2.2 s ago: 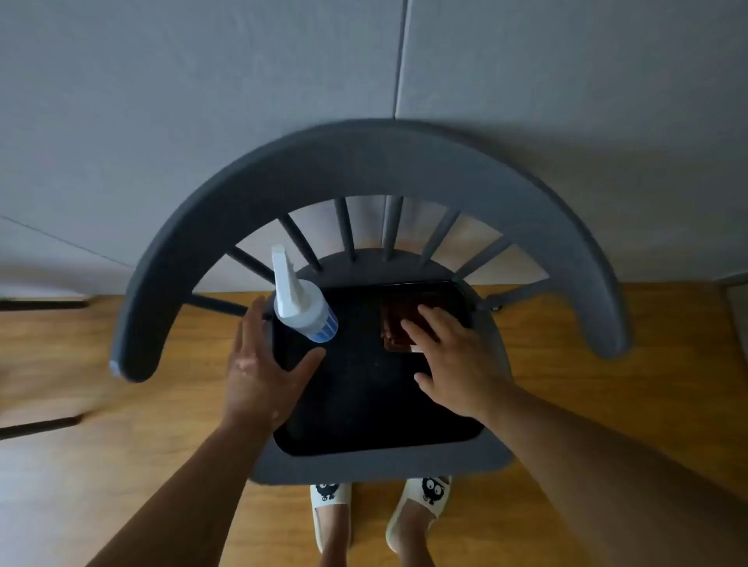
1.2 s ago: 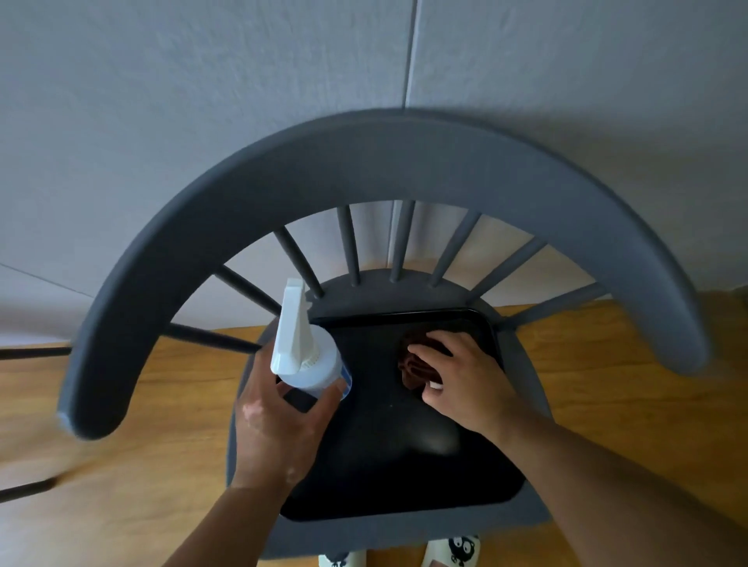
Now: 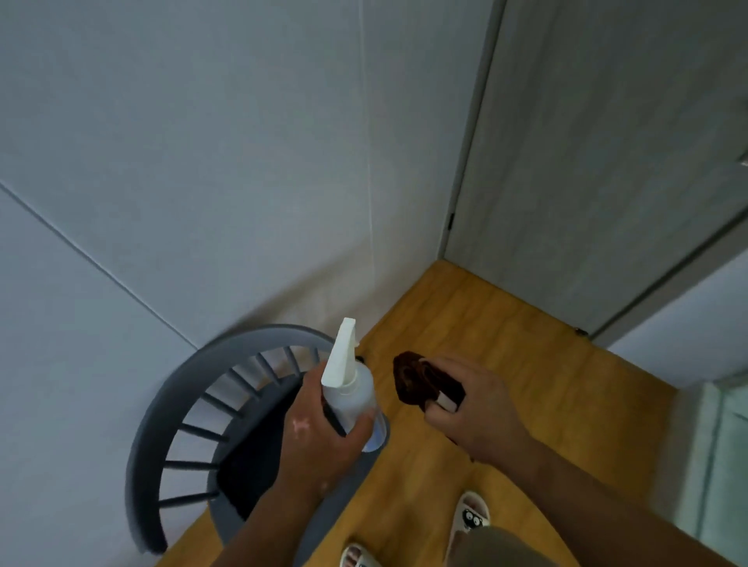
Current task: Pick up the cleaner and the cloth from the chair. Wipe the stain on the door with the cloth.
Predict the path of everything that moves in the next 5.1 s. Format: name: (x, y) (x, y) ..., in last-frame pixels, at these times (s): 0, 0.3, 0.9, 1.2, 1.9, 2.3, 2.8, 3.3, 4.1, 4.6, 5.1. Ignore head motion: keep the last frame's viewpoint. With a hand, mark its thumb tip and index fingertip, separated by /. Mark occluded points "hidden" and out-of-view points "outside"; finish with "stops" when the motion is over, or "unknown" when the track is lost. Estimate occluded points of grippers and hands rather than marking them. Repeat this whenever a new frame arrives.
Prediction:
spray bottle of blue cleaner: (352, 399) (470, 373) (621, 257) (631, 182) (679, 69) outside outside outside outside outside outside
dark brown cloth: (423, 381) (534, 362) (674, 255) (683, 180) (739, 68) outside outside outside outside outside outside
left hand: (376, 411)/(339, 358) (493, 388)/(449, 310) (634, 273)/(608, 205) (643, 198)/(627, 143) (696, 75)/(689, 51) outside outside outside outside outside outside
right hand: (427, 405)/(416, 372) (533, 383)/(520, 351) (662, 277)/(668, 244) (669, 197)/(681, 167) (716, 97)/outside outside outside outside outside outside outside

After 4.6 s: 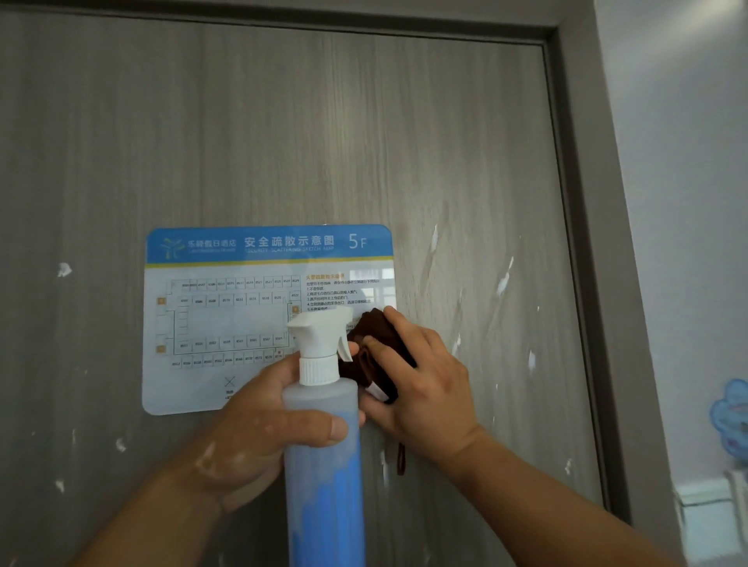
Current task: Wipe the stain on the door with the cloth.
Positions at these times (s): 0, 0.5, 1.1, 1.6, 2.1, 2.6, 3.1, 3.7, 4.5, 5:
spray bottle of blue cleaner: (324, 465) (391, 421) (438, 384) (431, 384) (411, 371) (407, 375) (405, 390) (400, 395) (430, 409) (465, 417)
dark brown cloth: (376, 353) (477, 336) (525, 326) (509, 305) (438, 209) (458, 194) (455, 225) (449, 200) (510, 230) (524, 221)
left hand: (342, 441)/(362, 379) (434, 400)/(411, 329) (483, 333)/(452, 297) (483, 333)/(449, 293) (457, 333)/(428, 283) (455, 344)/(425, 289) (452, 366)/(425, 306) (446, 385)/(417, 316) (482, 402)/(443, 328) (518, 412)/(480, 336)
right hand: (362, 386)/(371, 338) (460, 354)/(476, 312) (510, 347)/(521, 307) (494, 323)/(505, 284) (430, 230)/(436, 198) (449, 212)/(456, 182) (451, 242)/(454, 209) (447, 217)/(448, 185) (506, 253)/(506, 221) (522, 234)/(524, 209)

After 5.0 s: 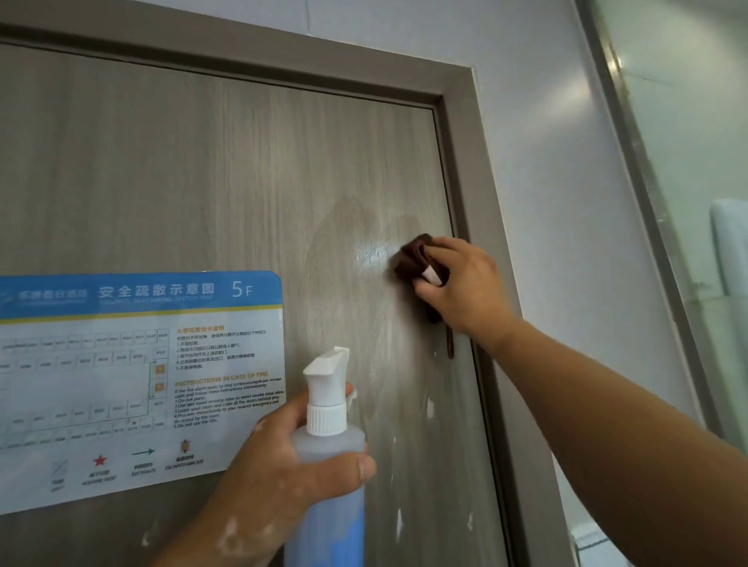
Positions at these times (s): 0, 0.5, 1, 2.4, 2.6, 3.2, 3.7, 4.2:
spray bottle of blue cleaner: (327, 493) (323, 508) (311, 563) outside outside outside (270, 538) (300, 525)
dark brown cloth: (420, 267) (402, 335) (391, 404) (358, 400) (373, 298) (338, 264) (315, 352) (422, 225)
left hand: (379, 483)/(357, 392) (373, 490)/(353, 403) (367, 543)/(343, 450) (320, 565)/(314, 480) (320, 563)/(312, 489) (303, 537)/(298, 458) (318, 509)/(309, 427) (347, 501)/(335, 419)
right hand: (417, 279)/(419, 255) (404, 361)/(400, 322) (397, 434)/(385, 391) (361, 420)/(353, 382) (369, 313)/(372, 279) (338, 286)/(336, 250) (319, 382)/(307, 340) (416, 234)/(424, 213)

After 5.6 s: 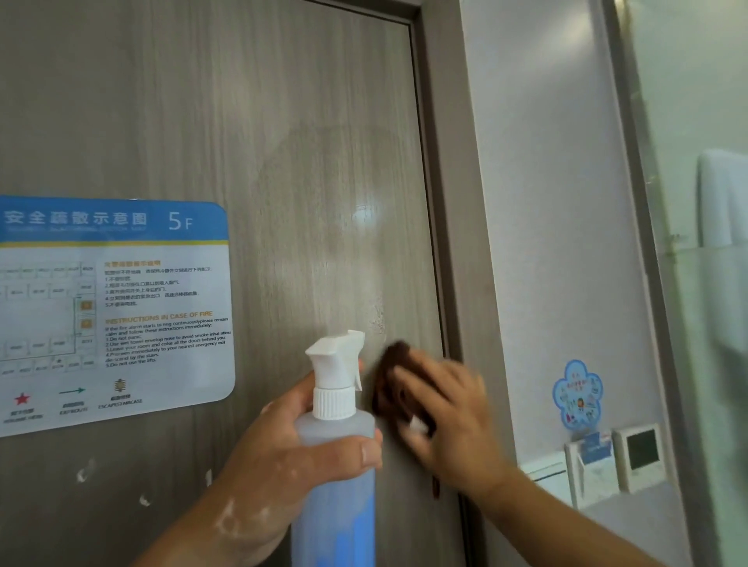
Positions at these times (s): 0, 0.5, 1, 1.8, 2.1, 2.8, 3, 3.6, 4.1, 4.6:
spray bottle of blue cleaner: (335, 482) (316, 500) (303, 532) (240, 501) (240, 519) (216, 528) (203, 525) outside outside outside
dark brown cloth: (400, 386) (387, 276) (385, 231) (375, 185) (360, 356) (329, 320) (337, 228) (366, 227) (358, 311) (362, 320)
left hand: (379, 462)/(376, 388) (360, 483)/(356, 401) (353, 536)/(344, 435) (267, 548)/(287, 417) outside/(297, 418) outside/(273, 427) outside/(251, 428) outside/(263, 457) outside/(312, 504) outside/(338, 545)
right hand: (403, 413)/(397, 368) (387, 303)/(385, 265) (389, 252)/(385, 214) (366, 205)/(381, 169) (365, 386)/(360, 333) (326, 341)/(331, 301) (326, 240)/(342, 209) (360, 235)/(370, 197) (350, 333)/(356, 289) (352, 343)/(361, 300)

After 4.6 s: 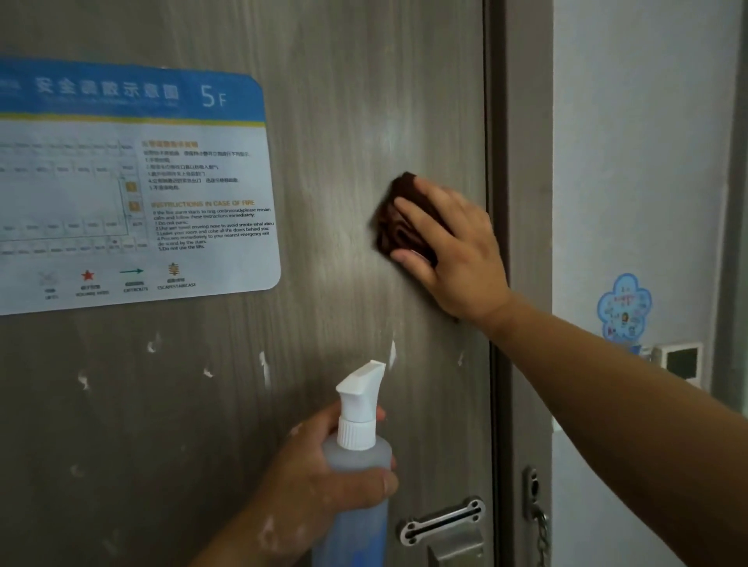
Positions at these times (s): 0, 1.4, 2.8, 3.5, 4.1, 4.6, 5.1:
spray bottle of blue cleaner: (355, 496) (331, 512) (340, 485) (243, 500) (158, 562) (192, 539) (171, 550)
dark brown cloth: (406, 219) (389, 299) (433, 342) (342, 310) (355, 151) (342, 221) (362, 184)
left hand: (398, 492)/(385, 417) (376, 512)/(365, 418) (388, 527)/(377, 406) (283, 542)/(284, 406) outside/(223, 446) (226, 563)/(243, 438) (223, 524)/(235, 425)
right hand: (395, 243)/(405, 197) (388, 324)/(383, 284) (413, 355)/(436, 317) (331, 330)/(332, 288) (318, 174)/(365, 115) (328, 232)/(345, 182) (346, 185)/(368, 146)

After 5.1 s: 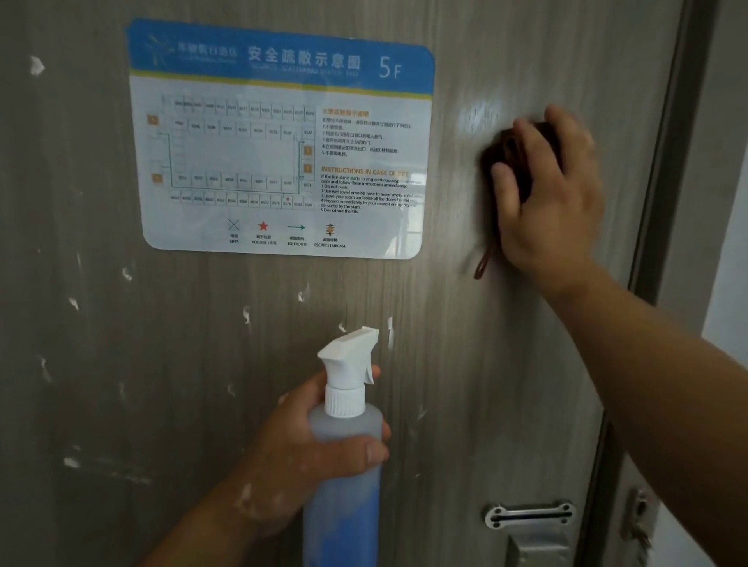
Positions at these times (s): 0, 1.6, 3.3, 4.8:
spray bottle of blue cleaner: (344, 470) (276, 468) hidden outside
dark brown cloth: (517, 164) (450, 244) (548, 83) (546, 373)
left hand: (397, 459)/(384, 377) (304, 495)/(324, 398) unknown
right hand: (502, 164)/(530, 125) (441, 247)/(460, 216) (536, 78)/(566, 37) (530, 375)/(550, 344)

